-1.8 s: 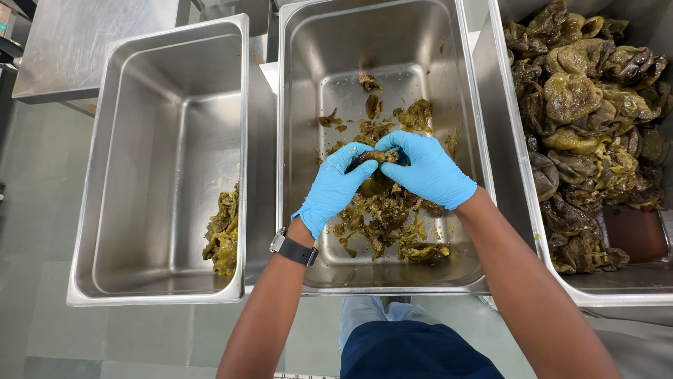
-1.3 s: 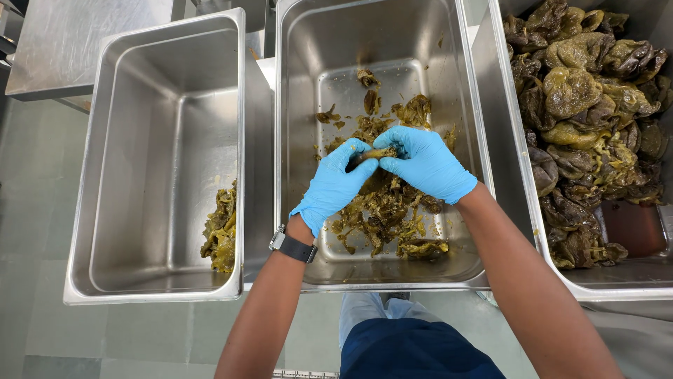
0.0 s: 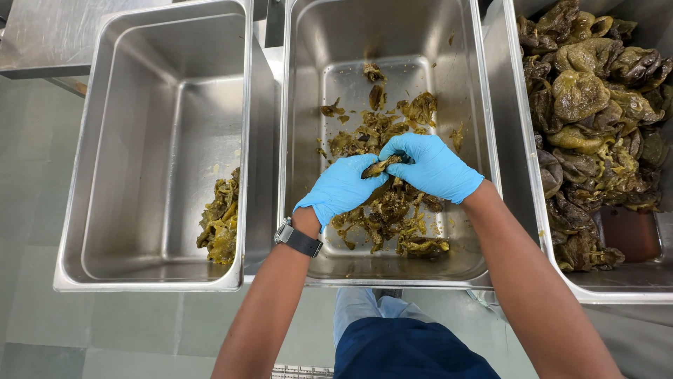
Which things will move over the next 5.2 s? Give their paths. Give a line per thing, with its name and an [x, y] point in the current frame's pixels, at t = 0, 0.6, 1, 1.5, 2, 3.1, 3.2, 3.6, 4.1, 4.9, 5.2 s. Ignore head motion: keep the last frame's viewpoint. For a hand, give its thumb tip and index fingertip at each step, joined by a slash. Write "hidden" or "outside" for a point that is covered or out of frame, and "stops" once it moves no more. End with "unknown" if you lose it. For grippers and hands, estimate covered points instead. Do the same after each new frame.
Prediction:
roasted green pepper: [383, 166] [380, 166] [376, 165] [372, 163] [383, 160] [381, 155] [381, 153] [380, 152] [376, 149] stops
left hand: [387, 179]/[384, 166] [386, 176]/[379, 163] [383, 174]/[374, 158] [382, 171]/[372, 155] [384, 167]/[387, 145] [365, 144]/[372, 129] [360, 142]/[365, 126] [375, 149]/[370, 127] [367, 149]/[363, 119] [365, 147]/[364, 116] [362, 153]/[370, 122]
right hand: [390, 170]/[382, 158] [391, 176]/[384, 162] [394, 165]/[388, 159] [408, 139]/[404, 132] [391, 161]/[386, 141] [390, 159]/[386, 137] [395, 156]/[388, 133] [401, 156]/[388, 127] [398, 144]/[390, 123] [390, 158]/[381, 136] [396, 155]/[387, 140]

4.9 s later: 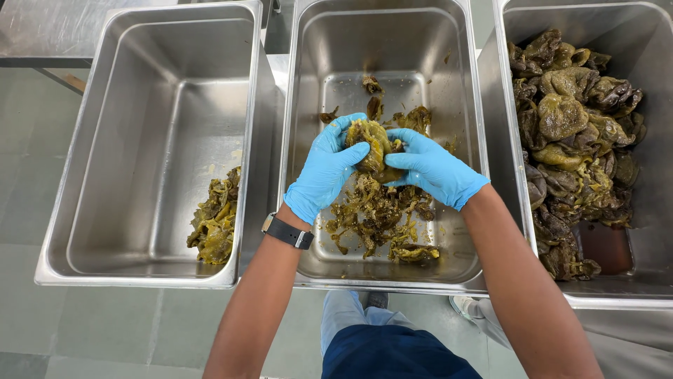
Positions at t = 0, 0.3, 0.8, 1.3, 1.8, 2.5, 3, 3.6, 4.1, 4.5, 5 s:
roasted green pepper: [371, 147] [374, 144] [377, 142] [379, 141] [377, 143] [375, 137] [377, 136] [370, 136] [362, 133] [352, 129] [354, 134]
left hand: [364, 146]/[364, 117] [361, 151]/[369, 122] [351, 146]/[359, 118] [355, 144]/[366, 127] [352, 137]/[360, 120] [366, 153]/[356, 110] [372, 155]/[362, 108] [366, 151]/[359, 104] [356, 142]/[344, 97] [352, 140]/[339, 98] [355, 145]/[344, 102]
right hand: [387, 157]/[378, 138] [392, 156]/[383, 142] [401, 150]/[397, 135] [400, 148]/[400, 130] [404, 156]/[397, 126] [389, 162]/[386, 117] [387, 153]/[389, 113] [385, 146]/[382, 125] [385, 172]/[375, 133] [397, 182]/[406, 166] [391, 177]/[397, 164]

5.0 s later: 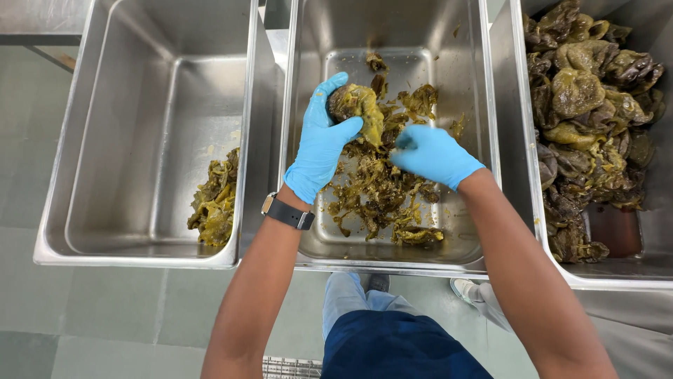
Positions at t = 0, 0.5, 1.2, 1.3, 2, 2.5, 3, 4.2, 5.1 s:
roasted green pepper: [357, 111] [381, 120] [385, 123] [377, 120] [367, 131] [371, 146] [376, 169] [353, 180] [297, 156]
torn yellow-green pepper piece: hidden hidden hidden hidden hidden hidden hidden [422, 145] [359, 102]
left hand: [359, 122]/[347, 76] [373, 127]/[374, 80] [344, 112]/[372, 107] [321, 108]/[363, 119] [355, 148]/[349, 127] [359, 167]/[362, 135] [366, 173]/[364, 158] [348, 187]/[350, 172] [253, 165]/[294, 137]
right hand: [395, 157]/[401, 145] [426, 92]/[404, 115] [391, 119]/[380, 105] [380, 118]/[368, 105] [387, 130]/[376, 113] [393, 151]/[376, 121] [389, 160]/[379, 153] [432, 149]/[410, 141] [367, 111]/[355, 93]

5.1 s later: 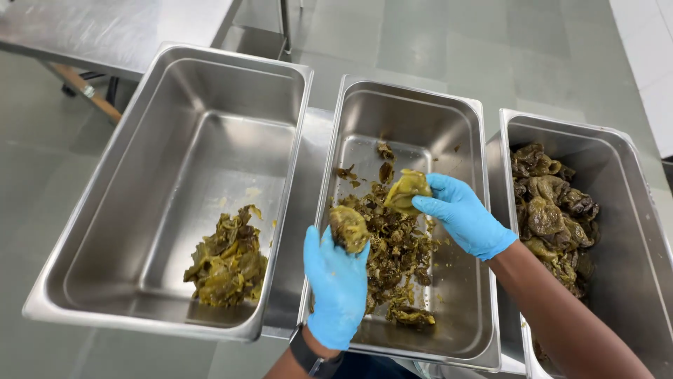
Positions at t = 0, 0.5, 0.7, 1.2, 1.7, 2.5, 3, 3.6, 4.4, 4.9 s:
roasted green pepper: [348, 228] [350, 229] [350, 232] [359, 235] [373, 230] [356, 239] [354, 257] [392, 269] [338, 303] [349, 293]
torn yellow-green pepper piece: [407, 192] [406, 180] [399, 186] [373, 219] hidden hidden hidden hidden hidden hidden
left hand: [309, 230]/[343, 209] [321, 230]/[345, 214] [322, 233]/[345, 217] [313, 234]/[351, 222] [349, 242]/[365, 222] [299, 288]/[346, 240] [296, 295]/[342, 247] [389, 291]/[377, 255] [354, 318]/[333, 275] [360, 306]/[340, 270]
right hand: [415, 201]/[402, 182] [404, 192]/[405, 180] [398, 196]/[399, 187] [375, 230]/[372, 214] [422, 247]/[418, 232] [364, 287]/[360, 263] [393, 284]/[372, 285] [392, 251]/[385, 247] [434, 229]/[428, 224] [432, 262]/[427, 255]

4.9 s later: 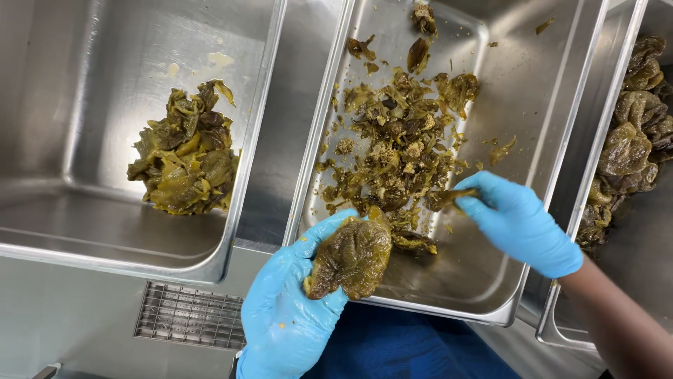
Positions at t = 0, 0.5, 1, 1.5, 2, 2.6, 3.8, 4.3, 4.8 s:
roasted green pepper: [350, 257] [396, 245] [423, 226] [440, 268] [407, 227] [405, 222] [408, 211] [400, 209] [382, 227]
left hand: [364, 277]/[341, 220] [393, 276]/[376, 227] [410, 254]/[413, 182] [445, 319]/[371, 192] [300, 234]/[397, 174] [315, 226]/[403, 183] [368, 249]/[399, 189] [339, 267]/[382, 223] [297, 252]/[370, 180]
right hand: [460, 203]/[454, 190] [451, 222]/[437, 203] [440, 224]/[443, 194] [466, 232]/[456, 204] [421, 297]/[420, 268] [404, 284]/[390, 274] [407, 258]/[401, 235] [386, 282]/[383, 251] [400, 291]/[410, 283]

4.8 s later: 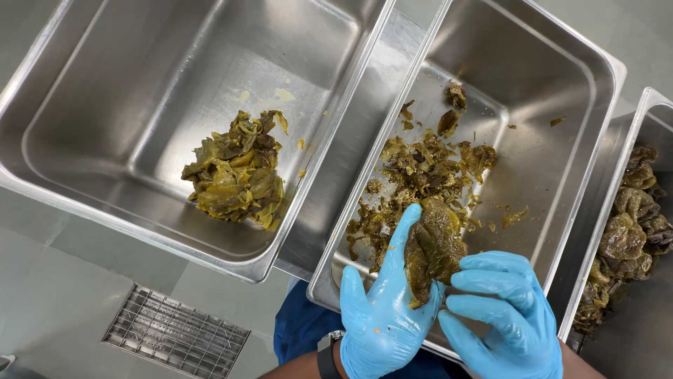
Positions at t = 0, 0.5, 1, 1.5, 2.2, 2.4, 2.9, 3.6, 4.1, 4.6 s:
left hand: [363, 258]/[418, 211] [428, 289]/[405, 220] [356, 259]/[421, 216] [377, 270]/[420, 219] [428, 292]/[434, 224] [425, 295]/[438, 224] [424, 291]/[429, 223] [404, 289]/[428, 224] [352, 252]/[416, 222] [361, 248]/[420, 223]
right hand: [436, 310]/[452, 299] [422, 321]/[415, 305] [425, 296]/[435, 282] [415, 304]/[425, 287] [433, 293]/[429, 276] [432, 292]/[433, 277] [438, 285]/[438, 270] [440, 293]/[439, 256] [399, 357]/[402, 343] [421, 307]/[419, 281]

